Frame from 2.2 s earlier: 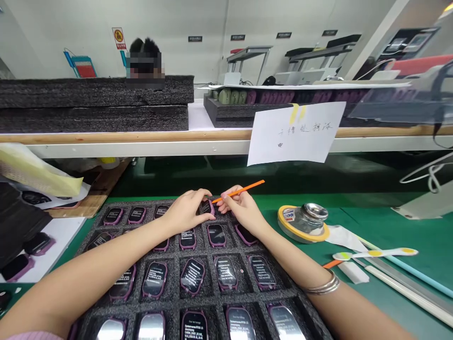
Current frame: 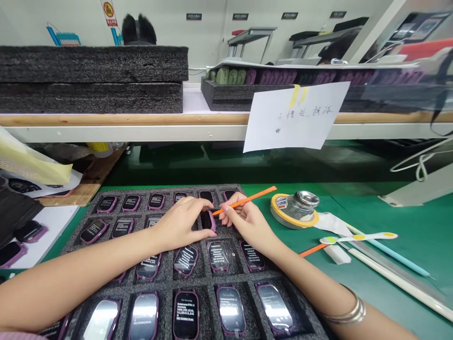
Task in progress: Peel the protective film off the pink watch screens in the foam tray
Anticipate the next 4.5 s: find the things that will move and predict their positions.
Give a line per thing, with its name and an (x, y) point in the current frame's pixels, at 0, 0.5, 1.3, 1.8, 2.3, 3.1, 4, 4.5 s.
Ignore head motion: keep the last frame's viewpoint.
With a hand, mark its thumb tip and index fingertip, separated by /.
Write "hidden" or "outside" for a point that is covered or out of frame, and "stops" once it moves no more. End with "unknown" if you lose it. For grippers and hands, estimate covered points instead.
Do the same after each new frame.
orange plastic pry stick: (244, 201) (285, 236) (269, 240) (373, 231) (307, 226) (295, 225) (313, 220) (288, 252)
pink smartwatch: (207, 221) (217, 213) stops
pink smartwatch: (218, 256) (217, 263) (215, 258) hidden hidden hidden hidden (218, 230)
pink smartwatch: (253, 255) (253, 255) (254, 257) (255, 259) (249, 255) (251, 255) (249, 231) (249, 231)
pink smartwatch: (231, 310) (231, 310) (231, 310) (231, 310) (231, 310) (231, 310) (225, 275) (219, 283)
left hand: (214, 234)/(212, 208) (224, 277)/(224, 256) (222, 276)/(221, 242) (261, 290)/(257, 252) (265, 278)/(255, 259) (263, 277)/(255, 239) (257, 288)/(239, 267) (229, 296)/(230, 281)
right hand: (221, 202)/(225, 208) (248, 229)/(246, 235) (236, 241)/(236, 253) (315, 215)/(307, 221) (279, 220)/(280, 233) (268, 226)/(270, 237) (274, 211)/(271, 216) (251, 254)/(252, 263)

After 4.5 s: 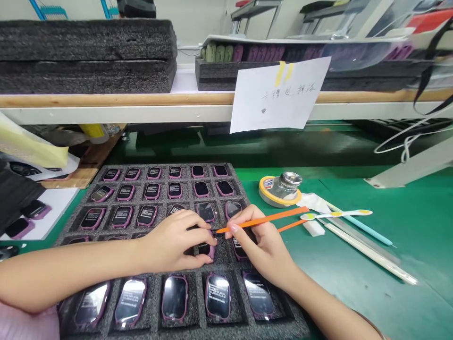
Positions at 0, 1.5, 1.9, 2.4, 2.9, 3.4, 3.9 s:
orange plastic pry stick: (262, 220) (281, 209) (283, 209) (296, 216) (294, 221) (299, 220) (322, 210)
pink smartwatch: (204, 249) hidden hidden hidden hidden hidden (202, 225)
pink smartwatch: (240, 246) (240, 246) (243, 243) (244, 245) (245, 243) (239, 231) (239, 231)
pink smartwatch: (258, 294) (258, 294) (258, 294) (258, 294) (258, 294) (258, 294) (250, 275)
right hand: (231, 223)/(231, 231) (270, 202)/(263, 210) (277, 201)/(264, 209) (274, 214)/(266, 224) (264, 221)/(262, 233) (269, 213)/(261, 222) (280, 199)/(266, 204)

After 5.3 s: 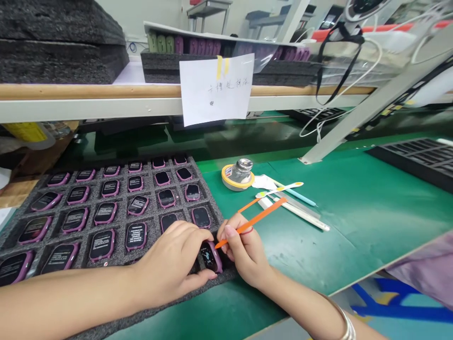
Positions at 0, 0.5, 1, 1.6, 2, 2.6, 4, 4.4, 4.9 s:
orange plastic pry stick: (251, 223) (244, 221) (233, 221) (218, 237) (219, 244) (252, 334) (163, 155) stops
pink smartwatch: (210, 257) (228, 284) (228, 284) (228, 284) (228, 284) (228, 284) hidden hidden hidden
pink smartwatch: hidden (182, 272) (171, 271) (172, 266) (172, 265) (199, 281) stops
pink smartwatch: (135, 167) (135, 167) (135, 167) (135, 167) (135, 167) (135, 167) (131, 175) (133, 175) hidden
pink smartwatch: (112, 170) (112, 170) (112, 170) (112, 170) (112, 170) (112, 170) hidden hidden (107, 186)
left hand: (211, 269)/(212, 244) (192, 271)/(192, 264) (176, 275)/(182, 261) (176, 282)/(174, 249) (179, 286)/(172, 253) outside/(195, 317) (145, 182)/(140, 163) (146, 184)/(141, 165) (121, 192)/(124, 185)
right hand: (225, 225)/(223, 241) (225, 221)/(223, 236) (207, 220)/(206, 229) (183, 245)/(186, 253) (184, 247)/(187, 261) (207, 301)/(200, 317) (142, 158)/(145, 157) (142, 161)/(145, 159) (138, 157)/(140, 156)

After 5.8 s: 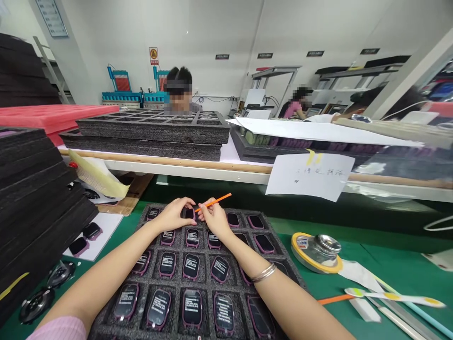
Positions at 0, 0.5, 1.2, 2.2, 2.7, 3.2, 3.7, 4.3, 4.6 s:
orange plastic pry stick: (216, 200) (218, 197) (219, 215) (233, 211) (246, 218) (248, 217) (251, 216) (225, 244) (224, 245)
pink smartwatch: (198, 218) (199, 210) (191, 237) (194, 237) hidden hidden hidden (195, 234) (195, 234)
left hand: (195, 223)/(195, 206) (201, 213)/(200, 208) (199, 242)/(199, 232) (203, 244)/(200, 229) (221, 246)/(222, 235) (221, 247)/(218, 226) (216, 247)/(207, 252) (197, 274)/(197, 260) (197, 276)/(194, 246)

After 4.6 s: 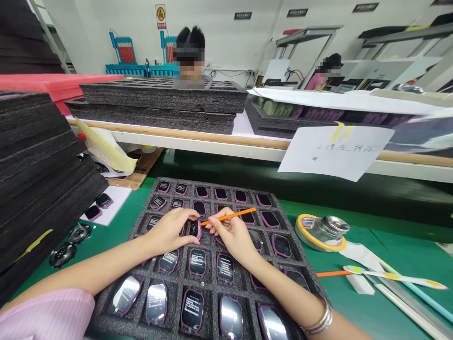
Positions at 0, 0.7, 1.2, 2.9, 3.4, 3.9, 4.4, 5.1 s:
orange plastic pry stick: (228, 216) (274, 218) (261, 218) (255, 200) (260, 201) (277, 228) (271, 241) (269, 244)
pink smartwatch: (194, 230) hidden hidden hidden hidden hidden (204, 218) (204, 218)
pink smartwatch: hidden (222, 233) (222, 230) hidden hidden hidden (229, 226) (229, 226)
pink smartwatch: (225, 267) (225, 267) (225, 267) hidden hidden (230, 251) (227, 259) (227, 254)
left hand: (200, 242)/(199, 217) (228, 248)/(234, 236) (230, 246)/(227, 225) unknown
right hand: (209, 216)/(212, 221) (251, 212)/(249, 216) (241, 215)/(242, 222) (240, 203)/(244, 204) (245, 202)/(250, 204) (257, 219)/(256, 223) (249, 238)/(249, 243) (239, 240)/(242, 248)

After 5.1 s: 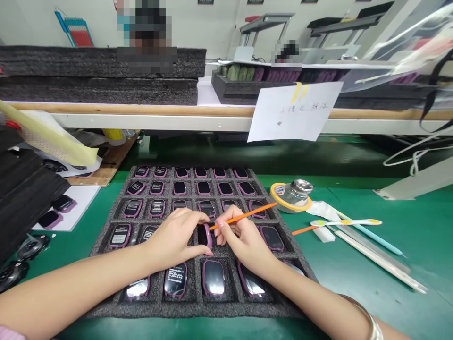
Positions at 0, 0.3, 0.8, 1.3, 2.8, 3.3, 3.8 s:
orange plastic pry stick: (243, 216) (245, 212) (245, 195) (214, 202) (205, 204) (228, 240) (217, 247)
pink smartwatch: (180, 238) (180, 238) (180, 238) (175, 236) (181, 227) (178, 237) (178, 237)
pink smartwatch: (175, 281) (175, 281) (175, 281) (175, 281) (175, 281) (166, 303) (165, 290)
left hand: (212, 256)/(207, 226) (216, 255)/(211, 226) (204, 213)/(196, 220) (181, 240)/(185, 229) (183, 237)/(178, 212) (180, 288)/(183, 267) (182, 291)/(177, 257)
right hand: (214, 218)/(220, 226) (222, 209)/(224, 219) (222, 196)/(226, 202) (194, 203)/(199, 208) (189, 208)/(197, 210) (202, 244)/(207, 243) (189, 257)/(193, 259)

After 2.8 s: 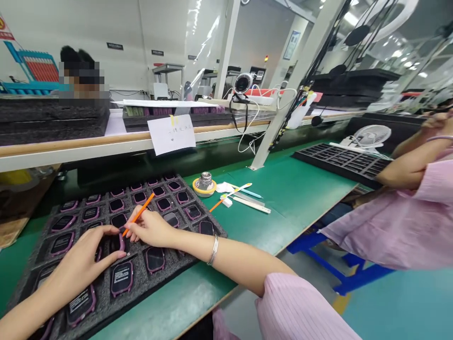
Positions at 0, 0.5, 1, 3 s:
orange plastic pry stick: (138, 215) (153, 232) (147, 243) (170, 225)
pink smartwatch: (116, 244) (115, 254) (115, 254) hidden
pink smartwatch: (122, 278) (107, 301) (106, 293) hidden
left hand: (124, 253)/(116, 234) (123, 297)/(126, 278) (127, 299)/(117, 272) unknown
right hand: (123, 225)/(131, 223) (130, 244)/(141, 245) (123, 262)/(132, 265) (157, 234)/(159, 233)

